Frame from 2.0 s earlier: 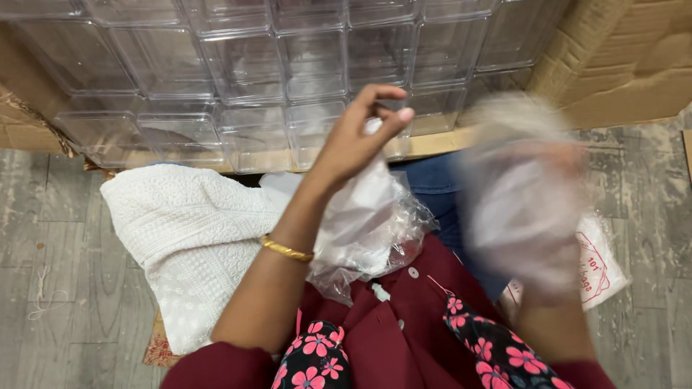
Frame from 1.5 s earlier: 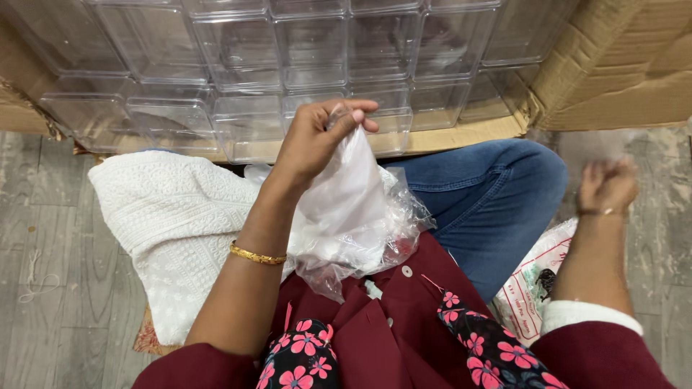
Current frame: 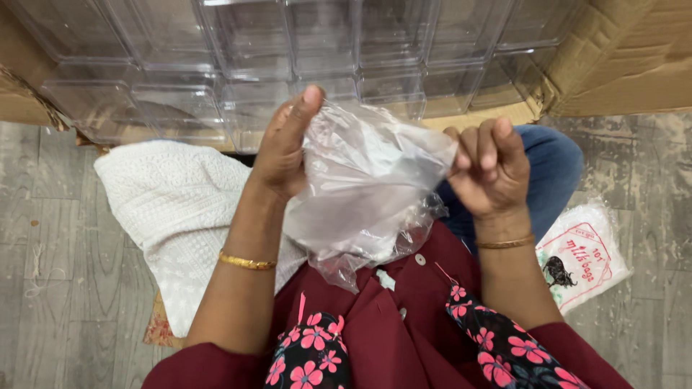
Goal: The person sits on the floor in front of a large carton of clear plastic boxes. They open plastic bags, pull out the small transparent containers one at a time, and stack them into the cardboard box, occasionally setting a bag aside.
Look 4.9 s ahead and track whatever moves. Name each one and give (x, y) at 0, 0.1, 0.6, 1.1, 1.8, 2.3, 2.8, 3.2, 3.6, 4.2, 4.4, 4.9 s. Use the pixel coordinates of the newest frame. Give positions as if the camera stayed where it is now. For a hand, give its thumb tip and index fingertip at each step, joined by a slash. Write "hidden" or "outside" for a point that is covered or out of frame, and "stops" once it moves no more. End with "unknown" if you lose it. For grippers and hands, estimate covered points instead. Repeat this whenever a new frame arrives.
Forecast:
bunch of thin plastic bags: (362, 178) (355, 185) (365, 198) (358, 202) (367, 188) (333, 174) (353, 193) (353, 174) (357, 183) (352, 205) (355, 204) (359, 185)
clear plastic box: (391, 103) (391, 103) (391, 103) (391, 103) (391, 103) (361, 103) (417, 221) (602, 203) hidden hidden hidden hidden
thin clear plastic bag: hidden hidden hidden hidden (398, 148) (362, 124) (412, 194) (600, 203) hidden hidden hidden hidden
left hand: (317, 88)/(338, 110) (354, 106)/(355, 114) (370, 120)/(365, 148) (353, 126)/(365, 142) (363, 113)/(366, 93) (306, 70)/(312, 76) (389, 87)/(382, 83) (358, 85)/(370, 99) (365, 81)/(378, 94) (301, 99)/(313, 121) (329, 126)/(321, 135) (337, 106)/(348, 99)
right hand: (511, 120)/(490, 159) (475, 108)/(439, 114) (406, 131)/(396, 126) (402, 137)/(389, 147) (450, 115)/(441, 91) (385, 41)/(372, 52) (464, 132)/(426, 124) (651, 207)/(649, 209) (646, 107)/(657, 105) (429, 112)/(417, 137) (397, 98)/(391, 96) (422, 102)/(417, 89)

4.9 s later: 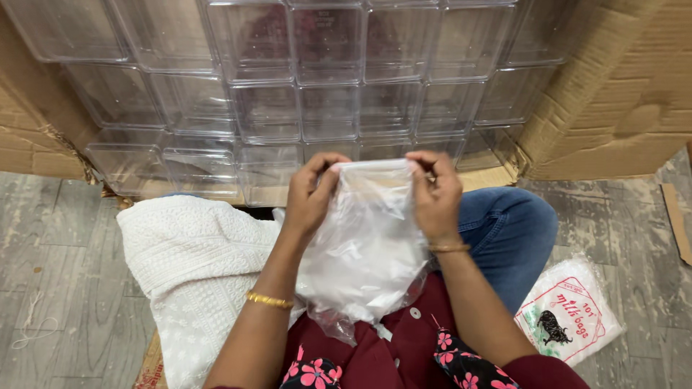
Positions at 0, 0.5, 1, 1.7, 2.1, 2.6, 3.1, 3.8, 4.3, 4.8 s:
bunch of thin plastic bags: (357, 238) (364, 221) (329, 245) (172, 201) (169, 205) (271, 248) (329, 230) (295, 243) (315, 249) (321, 244)
clear plastic box: (330, 162) (384, 167) (472, 227) hidden hidden hidden hidden hidden hidden hidden
clear plastic box: (268, 176) (268, 176) (268, 176) (268, 176) (271, 174) (390, 167) stops
clear plastic box: (202, 173) (202, 173) (202, 173) hidden hidden (332, 166) (332, 167) (333, 170) (349, 156) (332, 137)
clear plastic box: (130, 170) (130, 170) (130, 170) (113, 166) (103, 163) (272, 164) (275, 175) stops
clear plastic lid: hidden hidden hidden hidden hidden hidden hidden hidden (438, 144) (421, 156)
thin clear plastic bag: (373, 205) (383, 189) (464, 208) hidden hidden hidden hidden hidden hidden hidden
left hand: (338, 167)/(348, 161) (350, 127)/(344, 137) (375, 159)/(364, 159) (128, 166)/(90, 144) (135, 168)/(117, 134) (254, 175)/(240, 156) (325, 119)/(329, 108) (282, 176)/(282, 169) (332, 174)/(325, 138) (324, 157)/(313, 146)
right hand: (413, 165)/(409, 155) (414, 120)/(413, 117) (493, 212)/(464, 176) (675, 166)/outside (287, 198)/(299, 152) (404, 194)/(417, 157) (353, 197)/(354, 153) (345, 204)/(348, 173) (446, 150)/(465, 114) (398, 168)/(447, 118)

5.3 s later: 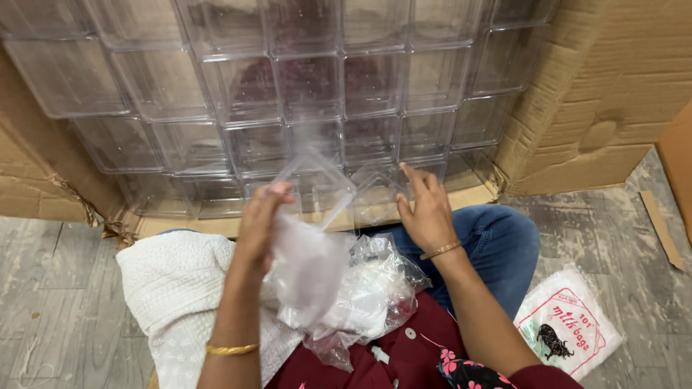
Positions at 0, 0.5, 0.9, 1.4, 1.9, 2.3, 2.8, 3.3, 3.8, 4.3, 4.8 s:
bunch of thin plastic bags: (306, 270) (243, 304) (227, 304) (305, 282) (321, 296) (318, 304) (319, 311) (319, 309) (302, 278) (329, 274) (332, 267)
clear plastic box: (376, 194) (336, 201) (328, 199) stops
clear plastic box: (314, 178) (207, 201) (192, 206) (334, 202) (353, 202) (353, 231) (356, 227) (357, 229) (357, 157) (345, 153) (345, 153)
clear plastic lid: hidden hidden hidden (372, 185) (363, 195) (372, 228) (372, 226) (367, 229) (359, 147) (344, 136) (344, 136)
left hand: (282, 189)/(287, 188) (116, 219)/(206, 188) (97, 229)/(196, 201) (305, 182)/(317, 200) (313, 199)/(342, 195) (319, 205)/(358, 203) (338, 193)/(360, 205) (342, 193)/(355, 201) (295, 181)/(309, 183) (312, 165)/(331, 179) (329, 184)/(336, 197)
right hand: (399, 196)/(402, 162) (313, 237)/(333, 204) (303, 255)/(290, 235) (371, 204)/(373, 165) (366, 238)/(365, 207) (361, 269)/(370, 224) (373, 282)/(372, 177) (366, 286)/(372, 183) (346, 196)/(365, 147) (346, 212)/(343, 196) (376, 172)/(365, 167)

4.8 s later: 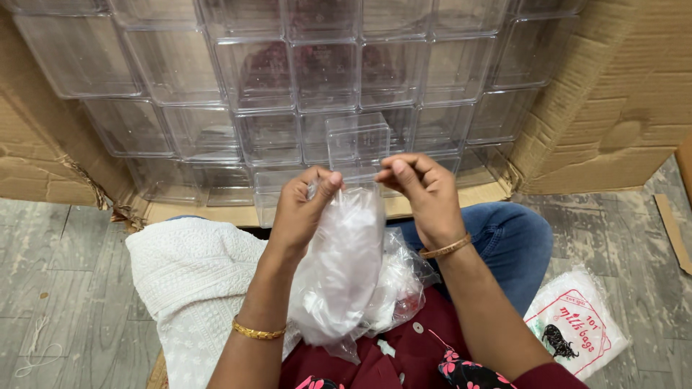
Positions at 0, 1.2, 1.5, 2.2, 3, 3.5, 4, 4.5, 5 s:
bunch of thin plastic bags: (341, 259) (343, 214) (339, 237) (326, 245) (343, 231) (343, 240) (346, 270) (359, 264) (366, 228)
clear plastic box: (351, 191) (351, 191) (351, 191) (351, 191) (351, 191) (351, 191) (351, 191) (351, 191) (391, 165)
clear plastic box: (358, 144) (359, 147) (396, 145) (411, 268) hidden hidden hidden hidden hidden
thin clear plastic bag: hidden (367, 169) (412, 123) (409, 247) hidden hidden hidden hidden hidden
thin clear plastic bag: hidden hidden hidden hidden hidden hidden (378, 231) (366, 226) (387, 185)
left hand: (340, 175)/(347, 189) (323, 129)/(319, 123) (330, 146)/(334, 151) (382, 141)/(380, 141) (350, 156)/(362, 152) (361, 159)/(368, 163) (338, 190)/(339, 205) (329, 195)/(330, 184) (355, 133)/(352, 126)
right hand: (390, 165)/(378, 160) (393, 123)/(384, 107) (392, 139)/(395, 123) (414, 216)/(387, 194) (615, 195)/(617, 190) (384, 182)/(380, 179) (445, 191)/(430, 199) (400, 201)/(386, 177) (419, 134)/(413, 125)

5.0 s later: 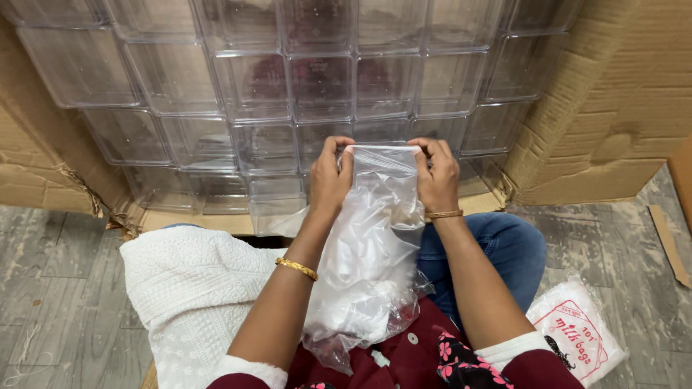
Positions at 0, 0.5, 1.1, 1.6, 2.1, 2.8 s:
bunch of thin plastic bags: (362, 238) (344, 270) (347, 264) (351, 269) (343, 282) (288, 255)
clear plastic box: (384, 178) (382, 302) (567, 232) hidden hidden hidden
thin clear plastic bag: (384, 194) (382, 270) (569, 230) hidden hidden hidden
left hand: (352, 143)/(350, 136) (391, 168)/(387, 166) (361, 178)/(370, 176) (375, 183)/(385, 184) (349, 189)/(355, 208) (247, 202)/(240, 189)
right hand: (415, 145)/(410, 136) (410, 225)/(388, 216) (609, 210)/(586, 192) (430, 221)/(438, 184) (370, 199)/(365, 194) (310, 195)/(284, 169)

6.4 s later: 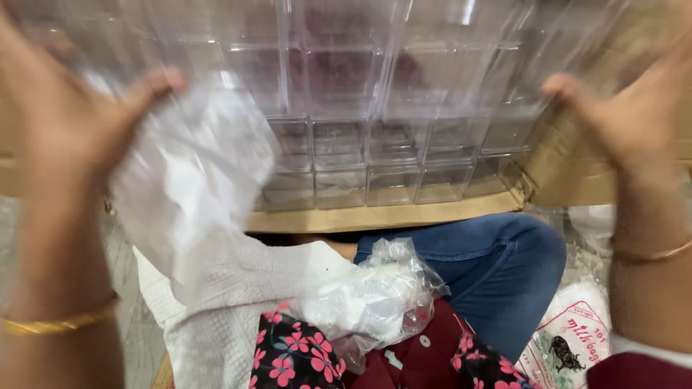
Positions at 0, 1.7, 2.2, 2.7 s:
bunch of thin plastic bags: (195, 178) hidden (186, 80) (233, 211)
row of clear plastic boxes: (346, 70) (351, 203) stops
row of clear plastic boxes: hidden (351, 7) outside (335, 151)
right hand: (543, 102)/(654, 7) outside outside (468, 157)/(533, 99)

